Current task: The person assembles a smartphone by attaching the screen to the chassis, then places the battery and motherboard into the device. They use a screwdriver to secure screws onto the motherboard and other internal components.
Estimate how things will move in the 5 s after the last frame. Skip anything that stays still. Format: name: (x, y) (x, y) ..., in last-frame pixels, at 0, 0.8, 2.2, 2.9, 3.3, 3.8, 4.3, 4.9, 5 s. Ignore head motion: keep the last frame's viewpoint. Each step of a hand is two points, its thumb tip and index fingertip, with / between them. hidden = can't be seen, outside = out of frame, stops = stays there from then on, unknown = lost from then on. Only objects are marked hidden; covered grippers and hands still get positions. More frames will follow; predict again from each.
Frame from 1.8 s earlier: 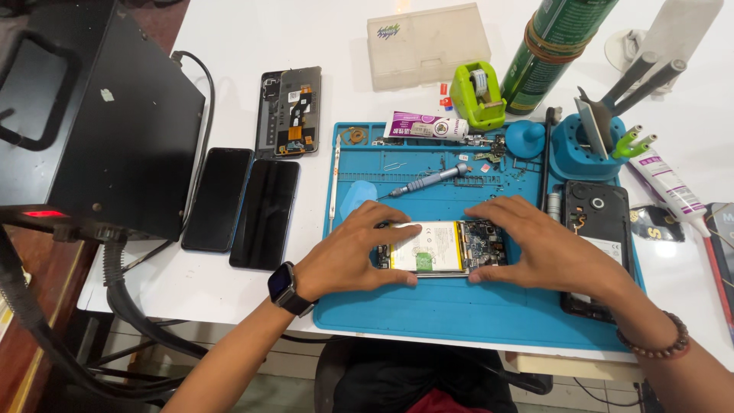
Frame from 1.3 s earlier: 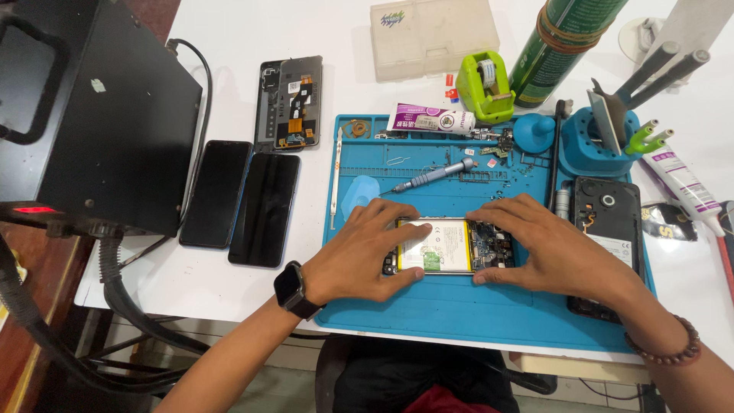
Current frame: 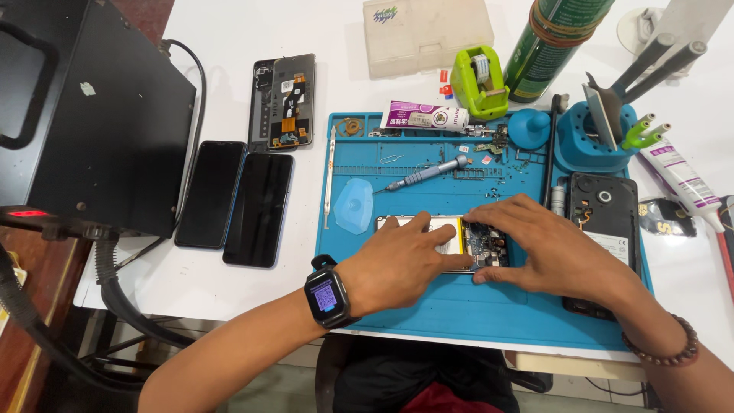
white battery with yellow edges: (430, 235) (424, 243) (422, 266) stops
phone screen with orange flex cable: (292, 102) (292, 102) (392, 123) (387, 167) stops
black phone inner frame: (262, 104) (262, 104) (328, 144) (328, 166) (349, 158) (405, 160) (469, 179) (448, 238) (460, 246)
black back cover with two camera rings: hidden hidden (345, 158) (341, 175) (358, 169) (349, 144) (344, 163) (351, 165) (351, 165)
left hand: (431, 275)/(469, 263) (417, 275)/(439, 260) (307, 165)/(316, 153) (293, 163)/(347, 155) (313, 161)/(362, 162) (327, 158)/(350, 155) (416, 227)/(382, 153) (412, 280)/(429, 212) (417, 286)/(443, 222)
right hand: (477, 285)/(466, 215) (458, 279)/(456, 224) (418, 160)/(414, 154) (391, 190)/(411, 175) (378, 169)/(381, 163) (405, 168)/(403, 163) (435, 170)/(436, 159) (515, 242)/(512, 188) (499, 295)/(490, 203)

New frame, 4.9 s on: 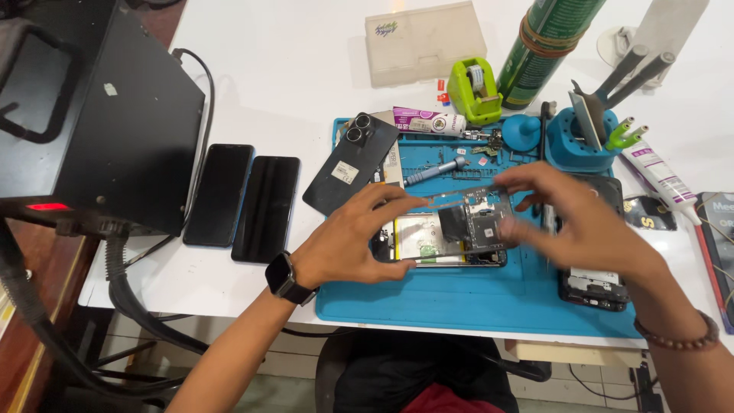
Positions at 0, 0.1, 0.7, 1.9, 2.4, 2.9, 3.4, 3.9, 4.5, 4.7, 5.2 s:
open phone chassis with motherboard: (443, 242) (443, 242) (443, 242) (445, 259) (444, 257) (425, 256) (433, 257) (429, 255) (446, 262) stops
black phone inner frame: (442, 227) (453, 234) (465, 241) (458, 258) (450, 257) (424, 256) (432, 257) (429, 255) (453, 262) stops
left hand: (408, 268)/(424, 203) (413, 274)/(437, 212) (424, 282)/(458, 221) (415, 293)/(422, 231) (397, 294)/(394, 230) (384, 295)/(378, 231) (375, 250)/(367, 249) (384, 288)/(372, 244) (429, 297)/(433, 232) (429, 301)/(436, 236) (433, 272)/(432, 220)
right hand: (504, 231)/(500, 182) (490, 282)/(480, 195) (490, 281)/(473, 220) (483, 299)/(469, 224) (485, 296)/(468, 221) (420, 294)/(401, 226) (406, 298)/(386, 226) (406, 299)/(386, 223) (480, 300)/(453, 220) (500, 298)/(470, 227) (499, 292)/(481, 223)

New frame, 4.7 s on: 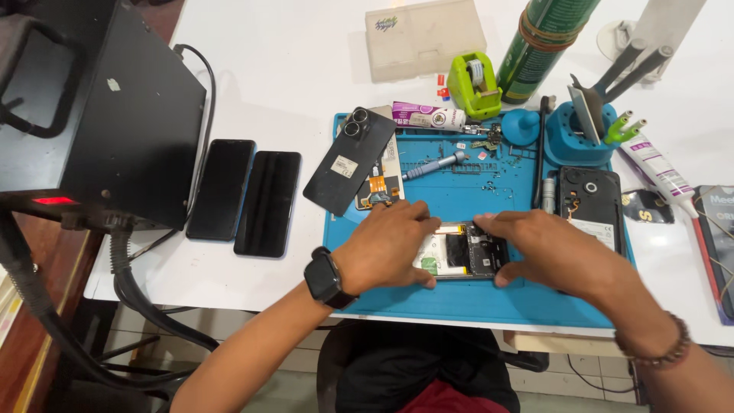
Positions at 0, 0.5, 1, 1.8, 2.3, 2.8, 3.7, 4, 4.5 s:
blue-grey precision screwdriver: (431, 166) (431, 166) (446, 149) (500, 110) (508, 107) (518, 108) (516, 106) (489, 98) (397, 144)
left hand: (429, 290)/(436, 226) (433, 261)/(431, 210) (431, 165)/(431, 156) (511, 130)/(509, 71) (519, 124)/(514, 67) (529, 126)/(524, 67) (527, 125)/(522, 65) (504, 115)/(485, 49) (411, 156)/(381, 103)
right hand: (499, 286)/(469, 217) (498, 280)/(480, 212) (520, 175)/(518, 169) (529, 154)/(526, 146) (541, 142)/(544, 134) (546, 143)/(547, 135) (548, 143)/(551, 134) (522, 172)/(518, 147) (424, 195)/(427, 182)

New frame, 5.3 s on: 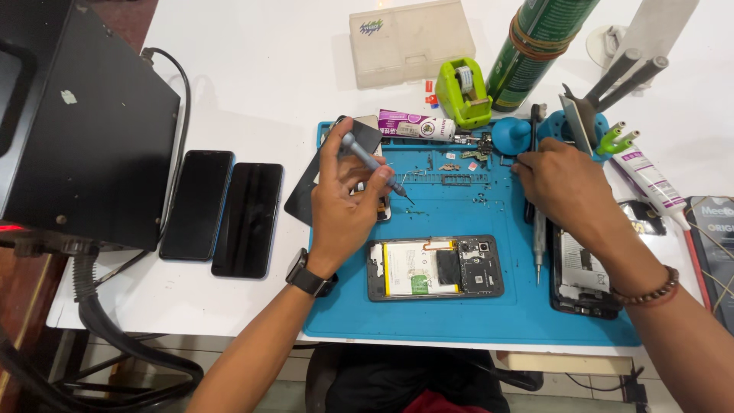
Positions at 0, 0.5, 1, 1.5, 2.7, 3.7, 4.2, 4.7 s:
blue-grey precision screwdriver: (372, 163) (332, 153) (327, 158) (332, 161) (423, 175) (440, 188) (464, 205) (477, 224)
left hand: (385, 173)/(346, 122) (349, 159)/(290, 113) (342, 164)/(277, 118) (346, 166)/(290, 120) (439, 189)/(401, 126) (454, 211)/(425, 146) (468, 235)/(473, 170) (474, 243)/(494, 196)
right hand: (518, 168)/(527, 169) (515, 168)/(527, 166) (469, 166)/(468, 156) (406, 190)/(402, 185) (472, 228)/(466, 201) (478, 228)/(479, 201) (479, 246)/(469, 208) (487, 232)/(484, 199)

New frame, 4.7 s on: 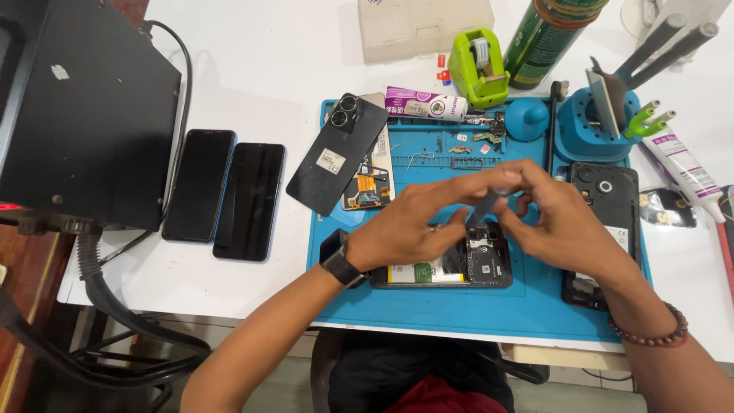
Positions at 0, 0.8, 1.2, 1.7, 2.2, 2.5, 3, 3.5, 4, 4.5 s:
open phone chassis with motherboard: (444, 260) (397, 255) (387, 260) stops
black phone inner frame: (451, 259) (409, 256) (391, 264) stops
blue-grey precision screwdriver: (484, 206) (428, 212) (420, 211) (417, 206) (385, 184) (382, 184) (379, 184) (384, 184) (405, 194) (412, 214)
left hand: (480, 227)/(504, 176) (436, 244)/(452, 183) (421, 234)/(437, 183) (418, 230)/(426, 170) (408, 207)/(361, 144) (407, 206)/(348, 146) (405, 206)/(347, 147) (407, 208)/(350, 148) (419, 223)/(393, 159) (412, 244)/(416, 184)
right hand: (495, 216)/(493, 181) (446, 291)/(437, 199) (436, 205)/(439, 190) (452, 206)/(459, 191) (452, 229)/(445, 199) (452, 223)/(448, 195) (447, 219)/(447, 195) (448, 220)/(447, 195) (442, 232)/(443, 204) (447, 249)/(425, 218)

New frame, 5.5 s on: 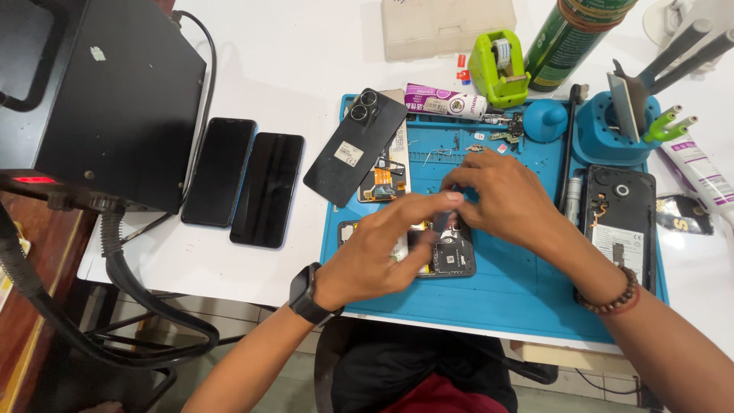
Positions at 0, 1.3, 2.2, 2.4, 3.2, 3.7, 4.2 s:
blue-grey precision screwdriver: (440, 221) (430, 197) (431, 225) (431, 228) (442, 252) stops
left hand: (438, 245)/(454, 201) (449, 225)/(405, 157) (435, 254)/(434, 190) (434, 259)/(438, 197) (428, 271)/(453, 234) (437, 271)/(462, 225) (437, 273)/(458, 227)
right hand: (458, 205)/(450, 191) (480, 246)/(483, 224) (462, 272)/(452, 244) (464, 272)/(451, 246) (473, 260)/(462, 225) (447, 202)/(447, 193) (451, 194)/(459, 186)

